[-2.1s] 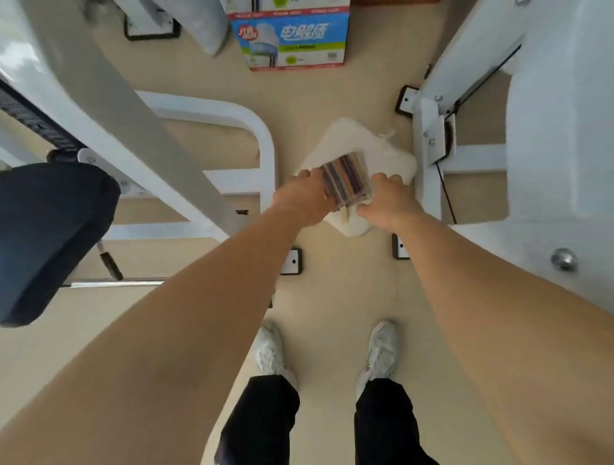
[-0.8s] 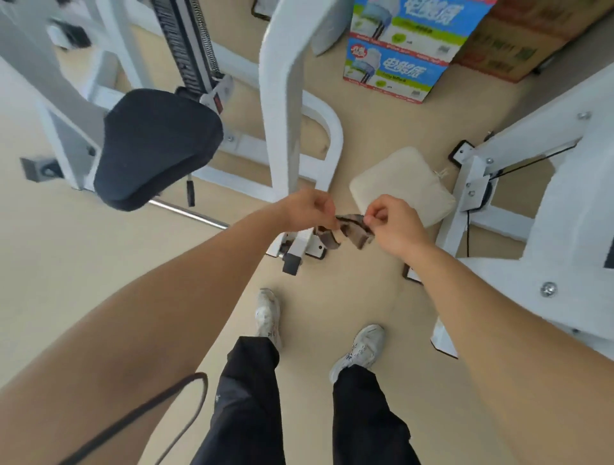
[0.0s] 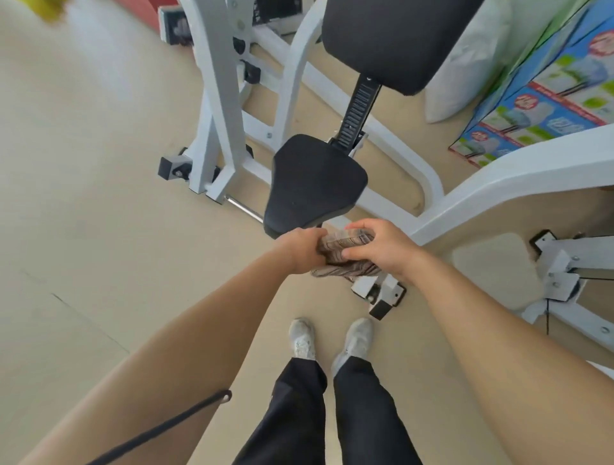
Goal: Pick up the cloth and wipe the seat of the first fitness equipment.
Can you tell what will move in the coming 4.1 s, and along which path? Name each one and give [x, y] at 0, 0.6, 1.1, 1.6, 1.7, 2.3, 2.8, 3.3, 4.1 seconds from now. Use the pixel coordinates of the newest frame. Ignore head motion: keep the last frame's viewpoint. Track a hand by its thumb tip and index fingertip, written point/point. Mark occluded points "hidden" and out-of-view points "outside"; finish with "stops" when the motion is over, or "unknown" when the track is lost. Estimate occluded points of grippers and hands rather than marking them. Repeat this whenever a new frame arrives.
striped multicolored cloth: [342, 251] [345, 128] [316, 165] [318, 158] [313, 165] [308, 153] [356, 184] [315, 155] [302, 186]
left hand: [328, 258]/[325, 250] [307, 123]/[317, 114] [302, 170]/[299, 171] [313, 157]/[313, 142] [306, 169]/[307, 152] [298, 147]/[299, 134] [360, 176]/[366, 172] [313, 146]/[315, 139] [294, 194]/[294, 175]
right hand: [341, 256]/[345, 232] [362, 128]/[362, 132] [315, 178]/[324, 175] [315, 164]/[328, 151] [307, 178]/[321, 165] [303, 146]/[312, 132] [360, 183]/[367, 182] [317, 151]/[325, 139] [294, 203]/[307, 187]

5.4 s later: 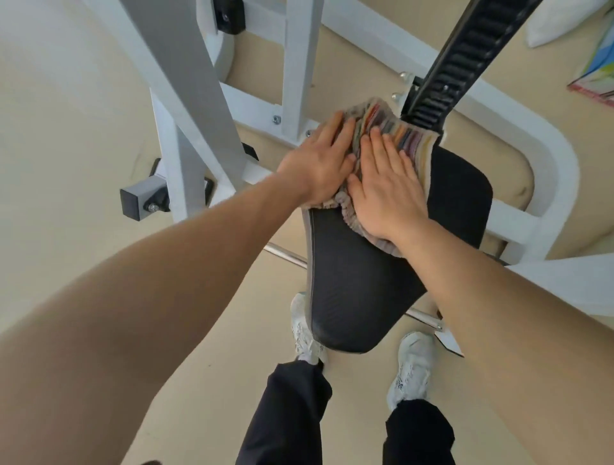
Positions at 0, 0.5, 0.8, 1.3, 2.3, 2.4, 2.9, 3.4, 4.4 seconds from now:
striped multicolored cloth: [363, 168] [330, 188] [337, 221] [360, 148] [353, 300] [350, 311] [376, 304] [446, 242] [455, 200]
left hand: [352, 152]/[344, 124] [304, 192]/[329, 205] [312, 215]/[312, 196] [356, 120]/[363, 133] [328, 340]/[305, 299] [337, 353]/[312, 311] [366, 311]/[394, 277] [455, 245]/[473, 208] [486, 166]/[461, 168]
right hand: [354, 170]/[371, 134] [304, 194]/[302, 168] [323, 237]/[318, 195] [367, 121]/[380, 124] [335, 337]/[334, 291] [349, 346]/[352, 309] [353, 334]/[385, 325] [475, 246]/[484, 234] [497, 160]/[467, 170]

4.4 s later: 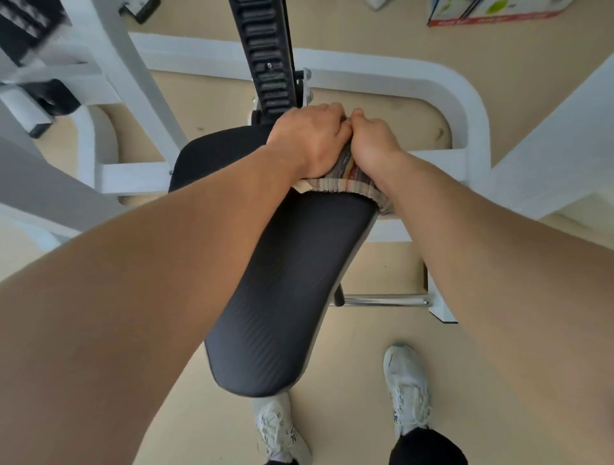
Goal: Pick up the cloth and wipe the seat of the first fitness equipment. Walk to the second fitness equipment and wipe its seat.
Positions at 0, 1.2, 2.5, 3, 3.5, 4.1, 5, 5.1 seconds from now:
striped multicolored cloth: [345, 168] [282, 327] [273, 302] [234, 271] [260, 329] hidden hidden hidden
left hand: [348, 120]/[333, 134] [272, 385]/[275, 317] [259, 353]/[246, 299] [208, 258]/[213, 210] [246, 370]/[242, 325] unknown
right hand: [358, 109]/[344, 134] [268, 393]/[311, 335] [296, 297]/[293, 247] [198, 286]/[225, 224] [268, 362]/[317, 311] unknown

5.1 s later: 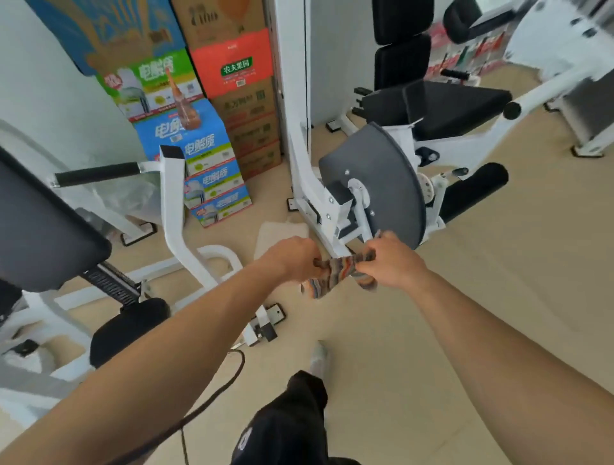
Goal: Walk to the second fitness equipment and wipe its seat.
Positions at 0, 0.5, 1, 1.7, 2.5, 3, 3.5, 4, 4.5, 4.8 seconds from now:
striped multicolored cloth: [338, 272] [481, 206] outside outside outside outside [488, 6] [455, 36] [429, 83] [428, 91]
left hand: [326, 268]/[316, 268] [459, 214]/[448, 206] [603, 162]/[595, 158] outside [604, 34]/[598, 37] [537, 5]/[531, 11] [496, 12]/[491, 18] [461, 39]/[457, 42] [452, 81]/[452, 85] [432, 88]/[425, 95]
right hand: [358, 266]/[365, 264] [504, 191]/[519, 196] outside outside [611, 14]/[612, 19] outside [481, 2]/outside [444, 28]/[442, 35] [437, 72]/[434, 80] [430, 92]/[416, 95]

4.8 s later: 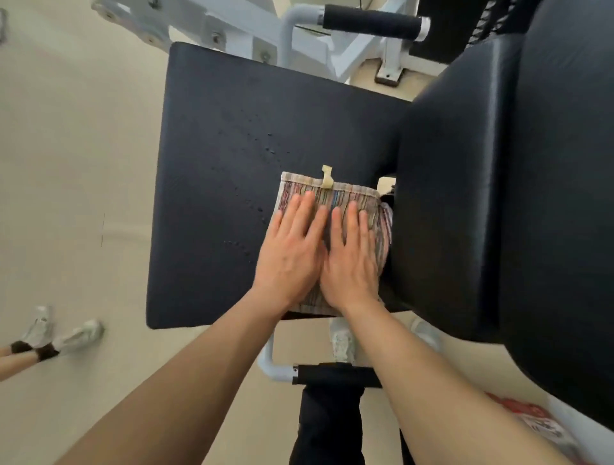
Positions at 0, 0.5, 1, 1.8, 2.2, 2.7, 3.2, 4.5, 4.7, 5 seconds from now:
striped multicolored cloth: [328, 235] [324, 147] [314, 177] [249, 139] [231, 156] [230, 199] [259, 119] [375, 269] [382, 279] [374, 287]
left hand: [318, 239]/[316, 209] [306, 134]/[290, 102] [289, 166]/[276, 135] [213, 131]/[184, 106] [184, 172]/[158, 145] [184, 204]/[152, 187] [238, 115]/[214, 85] [388, 281]/[386, 240] [374, 295]/[379, 256] [357, 309]/[371, 266]
right hand: [324, 243]/[343, 208] [320, 141]/[334, 108] [306, 165]/[315, 131] [232, 134]/[226, 99] [192, 168]/[177, 133] [196, 206]/[180, 176] [252, 114]/[255, 78] [387, 290]/[410, 270] [376, 297]/[414, 283] [362, 296]/[397, 301]

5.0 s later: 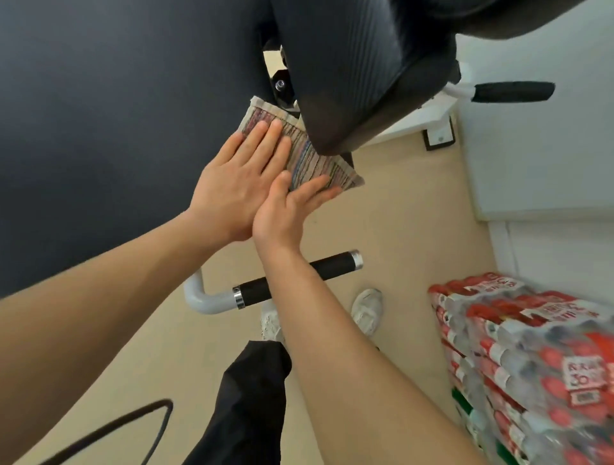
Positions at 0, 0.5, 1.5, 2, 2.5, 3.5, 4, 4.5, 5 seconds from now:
striped multicolored cloth: [296, 161] [314, 164] [314, 173] [265, 185] [204, 206] [153, 223] [87, 250] [42, 275] [28, 278]
left hand: [286, 194]/[284, 136] [302, 192]/[306, 147] [291, 203]/[305, 165] [252, 216]/[258, 177] [165, 244]/[180, 197] [142, 254]/[132, 196] [53, 286]/[53, 238] [41, 305]/outside [55, 290]/outside
right hand: [285, 174]/[328, 175] [338, 166]/[345, 154] [349, 159]/[331, 155] [300, 189]/[282, 183] [240, 201]/[249, 204] [188, 206]/[178, 206] [83, 259]/[145, 243] [84, 292]/[74, 224] [50, 272]/outside

